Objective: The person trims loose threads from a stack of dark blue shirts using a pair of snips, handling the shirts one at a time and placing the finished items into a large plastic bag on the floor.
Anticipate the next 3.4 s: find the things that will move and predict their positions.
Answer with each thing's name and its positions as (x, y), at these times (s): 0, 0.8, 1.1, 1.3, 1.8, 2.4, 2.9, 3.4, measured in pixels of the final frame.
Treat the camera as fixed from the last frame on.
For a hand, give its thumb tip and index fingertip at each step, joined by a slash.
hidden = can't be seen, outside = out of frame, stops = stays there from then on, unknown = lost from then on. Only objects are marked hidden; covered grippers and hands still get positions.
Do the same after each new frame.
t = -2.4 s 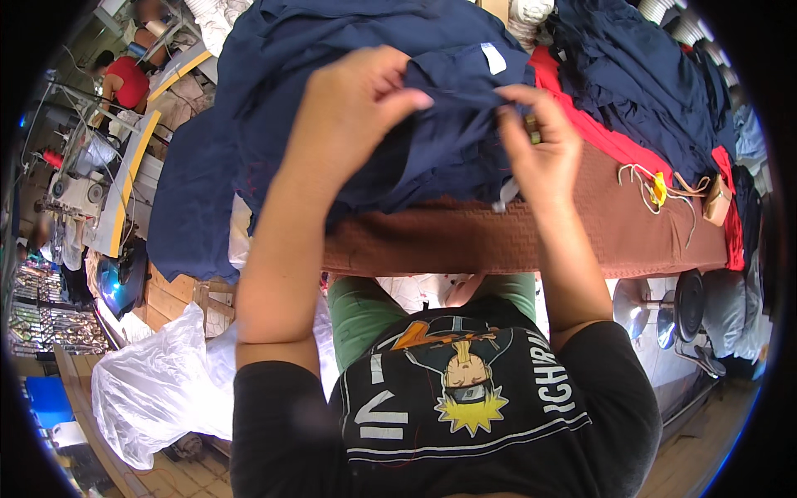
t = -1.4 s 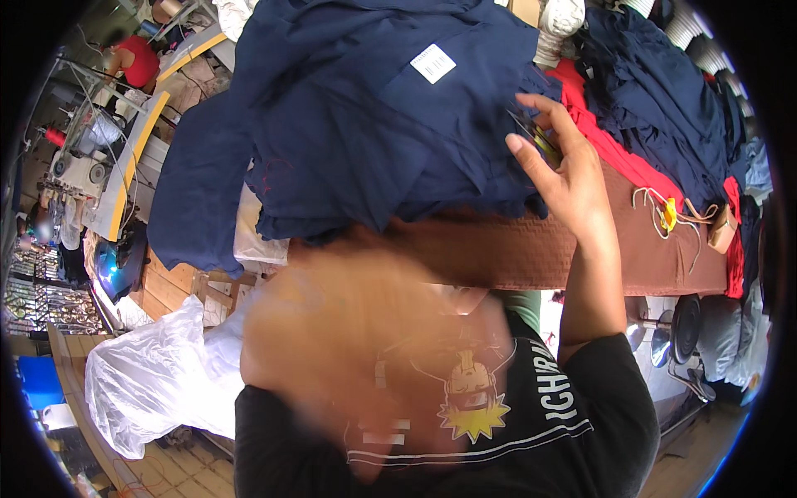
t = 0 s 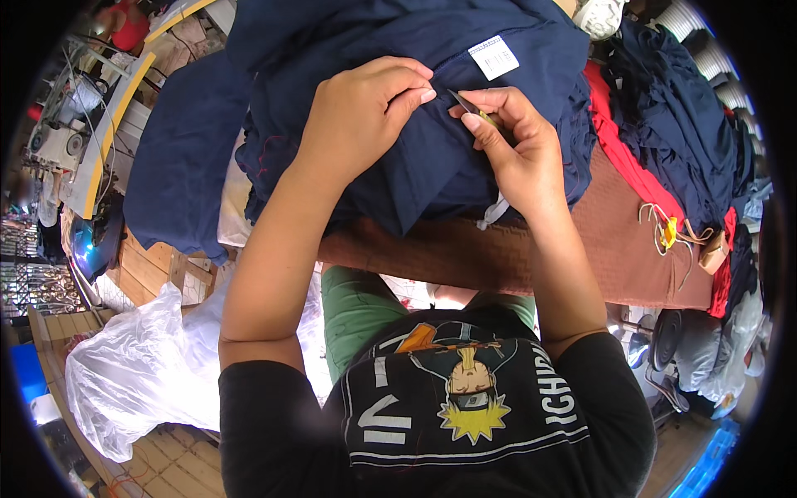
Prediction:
yellow-handled thread snips: (477, 113) (508, 101) (453, 94) (459, 98) (471, 93) (464, 89) stops
dark blue shirt with white label: (417, 112) (414, 105) (438, 94) (449, 72) (424, 95) (411, 94) (408, 94) (413, 100)
left hand: (431, 92)/(422, 85) (324, 178)/(345, 207) (414, 89)/(421, 70) (410, 86)/(414, 74) (374, 55)/(382, 62) (411, 64)/(410, 60) (390, 104)/(391, 102) (403, 82)/(400, 76)
right hand: (464, 118)/(462, 103) (496, 111)/(504, 84) (444, 109)/(459, 79) (449, 111)/(466, 84) (457, 107)/(468, 82) (451, 95)/(453, 77) stops

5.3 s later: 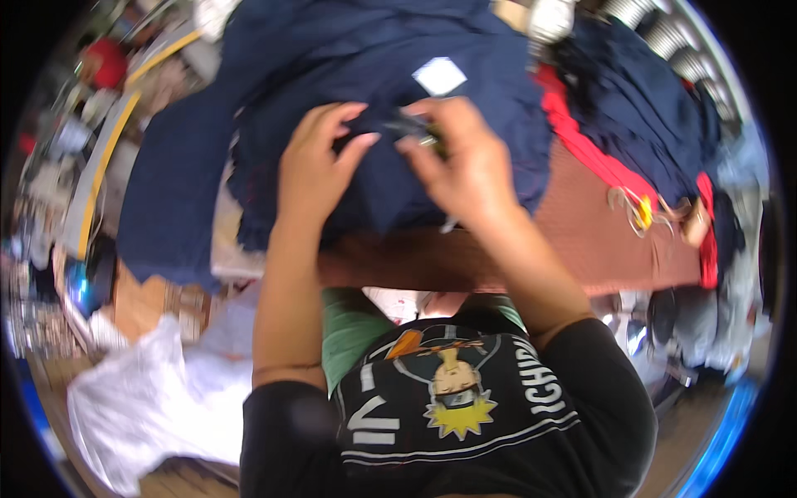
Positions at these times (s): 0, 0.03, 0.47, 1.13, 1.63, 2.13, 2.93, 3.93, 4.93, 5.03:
yellow-handled thread snips: (417, 131) (412, 138) (527, 156) (513, 115) (516, 114) (481, 103) (474, 100) (481, 90) (499, 99) (499, 99)
dark blue shirt with white label: (386, 118) (386, 118) (413, 91) (425, 87) (427, 91) (418, 92) (423, 92) (419, 97) stops
left hand: (364, 132)/(359, 112) (362, 133)/(357, 110) (296, 78)/(317, 47) (465, 110)/(464, 84) (448, 75)/(437, 69) (445, 72)/(437, 72) (451, 72)/(440, 74) (481, 90)/(467, 109) (469, 118)/(458, 111) (453, 111)/(450, 100)
right hand: (413, 145)/(423, 111) (407, 156)/(420, 116) (494, 132)/(492, 132) (481, 104)/(482, 118) (485, 104)/(486, 112) (481, 108)/(484, 97) (480, 110)/(486, 102) (483, 98)/(490, 89) (499, 106)/(502, 93) (501, 105)/(504, 93)

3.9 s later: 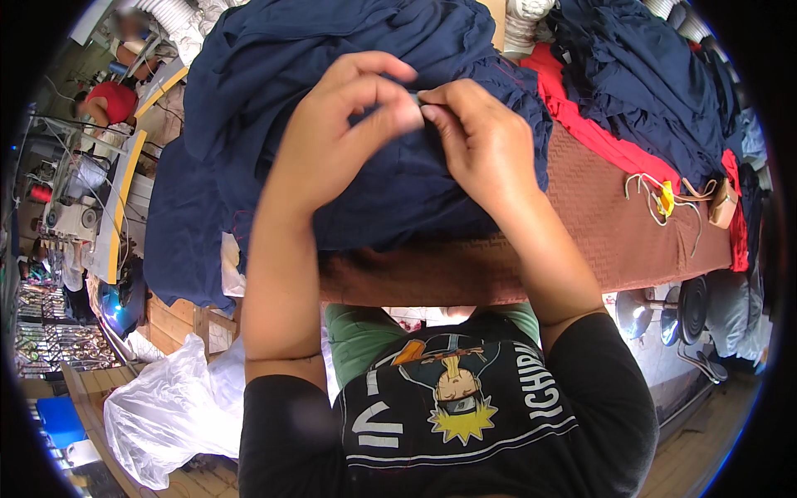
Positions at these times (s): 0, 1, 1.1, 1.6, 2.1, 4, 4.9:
yellow-handled thread snips: (426, 102) (461, 103) (461, 103) (521, 90) (493, 159) (563, 169) (321, 373)
dark blue shirt with white label: (380, 112) (380, 112) (380, 112) (380, 112) (349, 143) (385, 124) (385, 124)
left hand: (400, 114)/(401, 132) (418, 136)/(409, 129) (412, 126)/(406, 114) (375, 195)/(382, 202) outside/(474, 480) unknown
right hand: (431, 110)/(437, 98) (461, 111)/(465, 94) (462, 110)/(466, 94) (518, 102)/(524, 81) (447, 170)/(443, 151) (524, 172)/(522, 138) (318, 386)/(301, 370)

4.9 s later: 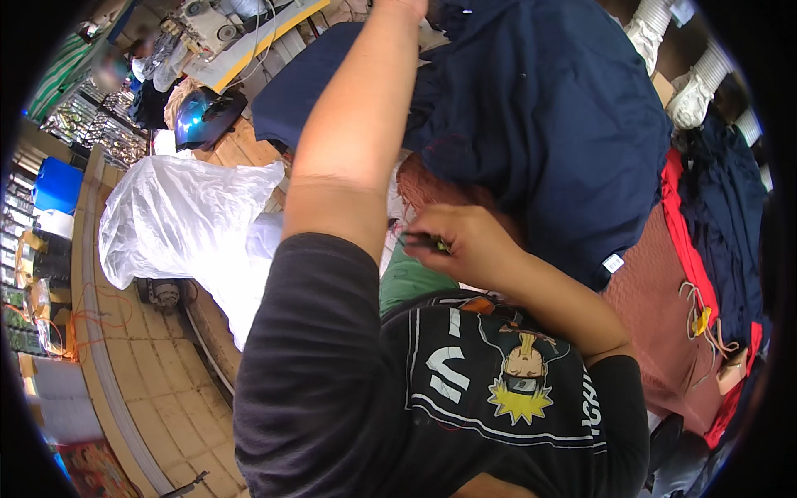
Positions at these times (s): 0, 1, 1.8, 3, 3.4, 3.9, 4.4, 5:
yellow-handled thread snips: (430, 242) (668, 226) (706, 116) hidden hidden hidden hidden hidden
dark blue shirt with white label: (554, 124) (554, 124) (568, 106) (577, 98) stops
large translucent plastic bag: hidden hidden (615, 355) (615, 355) (568, 417) (563, 423) (547, 412) (542, 413)
left hand: outside (519, 63)/(513, 41) outside (488, 41)/(485, 41) (603, 278)/(616, 268) (587, 301)/(633, 278) unknown
right hand: (417, 252)/(412, 228) (646, 246)/(639, 222) (695, 104)/(703, 100) unknown

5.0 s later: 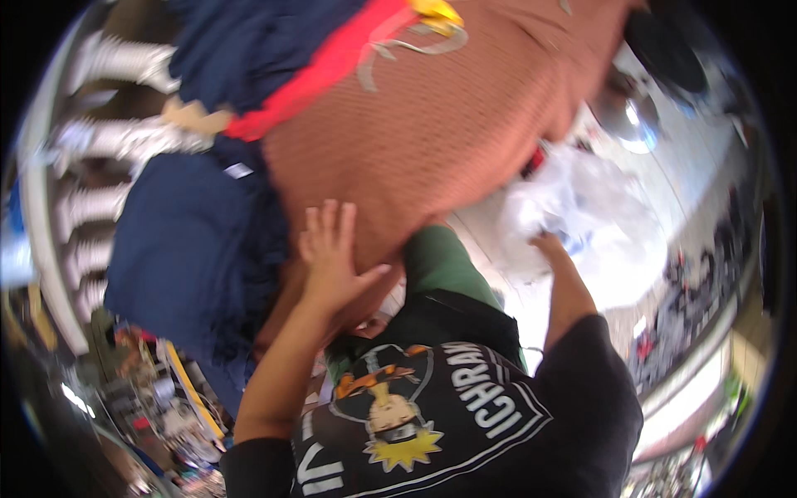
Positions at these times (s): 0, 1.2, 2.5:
dark blue shirt with white label: (187, 243) (187, 243) (210, 260)
large translucent plastic bag: (585, 230) (319, 418) hidden
left hand: (383, 265)/(353, 197) outside (200, 332)/(196, 331)
right hand: (530, 248)/(534, 242) (384, 73)/(396, 68) (189, 334)/(181, 330)

